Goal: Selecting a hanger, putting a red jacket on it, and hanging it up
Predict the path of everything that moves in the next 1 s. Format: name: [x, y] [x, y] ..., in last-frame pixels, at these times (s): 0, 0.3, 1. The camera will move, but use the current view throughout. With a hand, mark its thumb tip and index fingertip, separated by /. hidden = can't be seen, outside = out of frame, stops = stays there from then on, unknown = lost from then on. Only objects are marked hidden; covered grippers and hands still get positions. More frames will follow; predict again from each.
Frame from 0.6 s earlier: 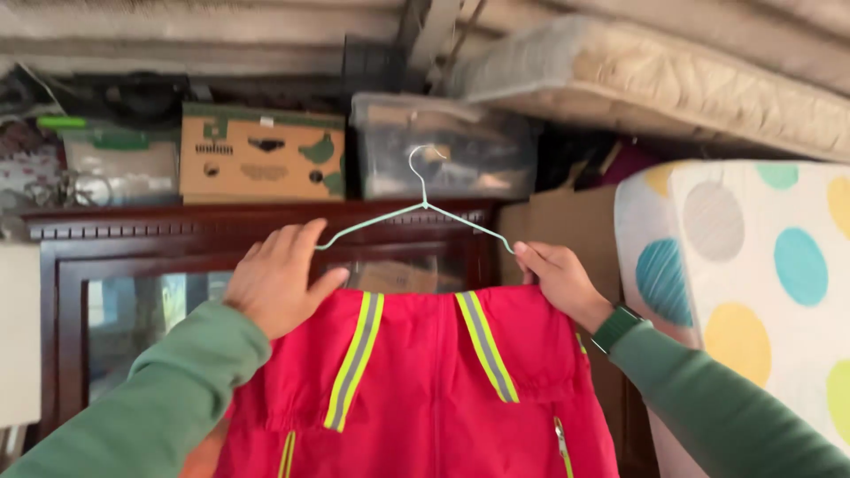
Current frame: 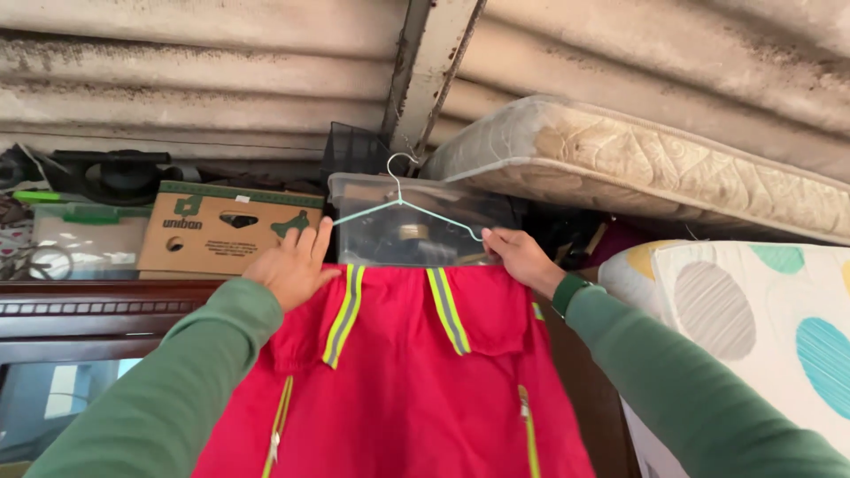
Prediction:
light green wire hanger: [401, 203] [386, 174] [416, 172]
red jacket with reflective stripes: [398, 378] [394, 341] [414, 325]
left hand: [339, 275]/[326, 217] [333, 232]/[322, 185] [366, 212]/[355, 174]
right hand: [483, 235]/[485, 251] [508, 276]/[518, 255] [526, 269]/[533, 271]

